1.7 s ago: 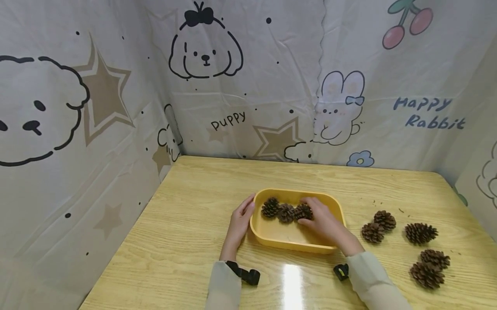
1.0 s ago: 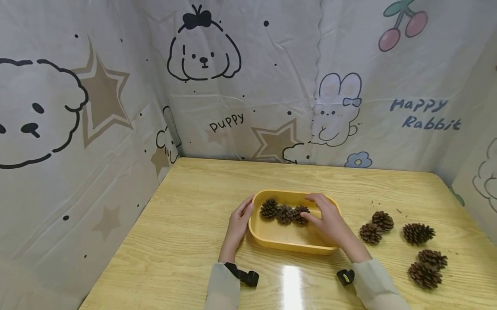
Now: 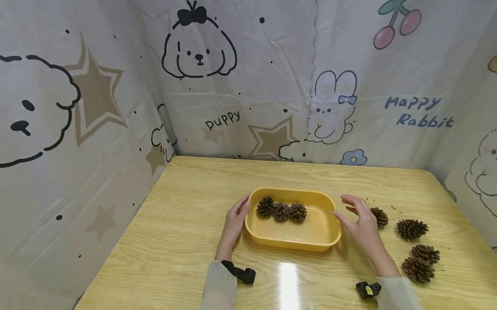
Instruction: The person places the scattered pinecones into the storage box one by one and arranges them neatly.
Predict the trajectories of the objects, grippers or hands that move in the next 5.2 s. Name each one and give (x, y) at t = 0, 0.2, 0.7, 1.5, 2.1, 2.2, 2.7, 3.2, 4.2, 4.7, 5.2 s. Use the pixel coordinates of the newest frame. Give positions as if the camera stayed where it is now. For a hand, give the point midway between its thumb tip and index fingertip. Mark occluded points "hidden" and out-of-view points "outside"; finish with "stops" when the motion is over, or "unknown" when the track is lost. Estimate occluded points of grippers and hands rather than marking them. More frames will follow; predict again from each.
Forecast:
dark brown pinecone: (366, 229) (366, 229) (367, 228) (367, 229) (368, 229) (368, 229) (367, 225) (361, 217) (337, 206) (326, 206) (317, 210)
right hand: (335, 203) (344, 205) (358, 214) (359, 224) (360, 224) (360, 224) (360, 219) (356, 213) (334, 204) (322, 204) (312, 207)

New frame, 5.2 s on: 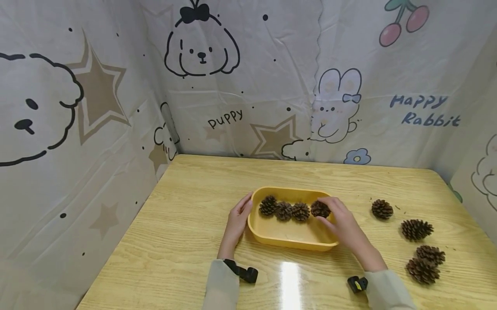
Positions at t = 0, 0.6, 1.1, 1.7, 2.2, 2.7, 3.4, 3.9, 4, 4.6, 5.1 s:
right hand: (315, 207) (310, 209) (310, 210) (309, 209) (309, 208) (313, 204) (334, 208) (358, 218) (363, 222) (396, 243) (417, 258)

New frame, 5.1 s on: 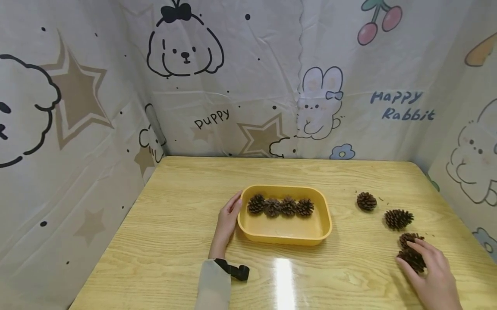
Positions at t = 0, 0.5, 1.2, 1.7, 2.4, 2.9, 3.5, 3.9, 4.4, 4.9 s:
large brown pinecone: (411, 260) (412, 261) (410, 257) (396, 246) (365, 230) (345, 221) (318, 214) (304, 211) (292, 210) (274, 211)
right hand: (400, 247) (404, 252) (406, 251) (391, 241) (363, 229) (344, 221) (317, 215) (304, 211) (288, 210) (273, 213)

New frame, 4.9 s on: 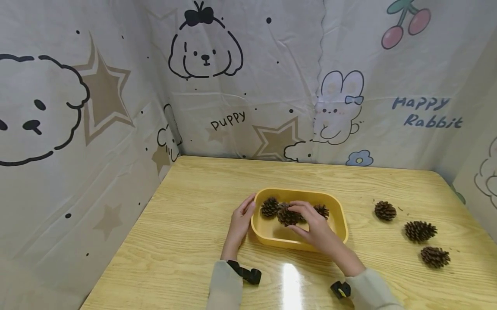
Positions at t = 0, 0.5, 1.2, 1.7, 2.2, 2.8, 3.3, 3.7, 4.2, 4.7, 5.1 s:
large brown pinecone: (289, 215) (278, 218) (272, 221) (268, 225) stops
right hand: (287, 217) (275, 218) (268, 221) (265, 224) (264, 225) (264, 224) (264, 221) (266, 219) (281, 215) (304, 209) (328, 207)

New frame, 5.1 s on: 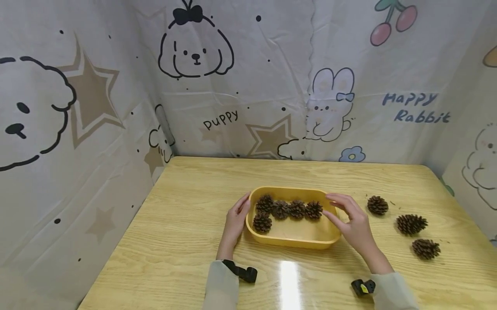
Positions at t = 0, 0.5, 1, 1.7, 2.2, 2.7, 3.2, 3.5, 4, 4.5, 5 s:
oval brown pinecone: (426, 249) (426, 249) (426, 249) (426, 249) (426, 248) (426, 248) (422, 245) (413, 241) (390, 232) (365, 224) (344, 219)
right hand: (322, 204) (351, 209) (381, 217) (420, 230) (422, 235) (421, 237) (416, 235) (407, 232) (383, 225) (360, 219) (342, 217)

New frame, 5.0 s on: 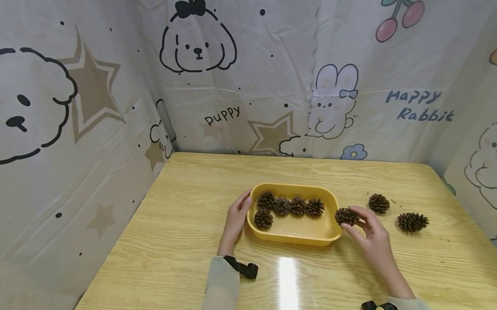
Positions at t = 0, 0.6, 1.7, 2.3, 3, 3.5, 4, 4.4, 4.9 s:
oval brown pinecone: (346, 217) (318, 214) (287, 220) (281, 223) stops
right hand: (343, 215) (316, 213) (282, 219) (275, 221) (274, 222) (276, 220) (284, 217) (298, 210) (318, 201)

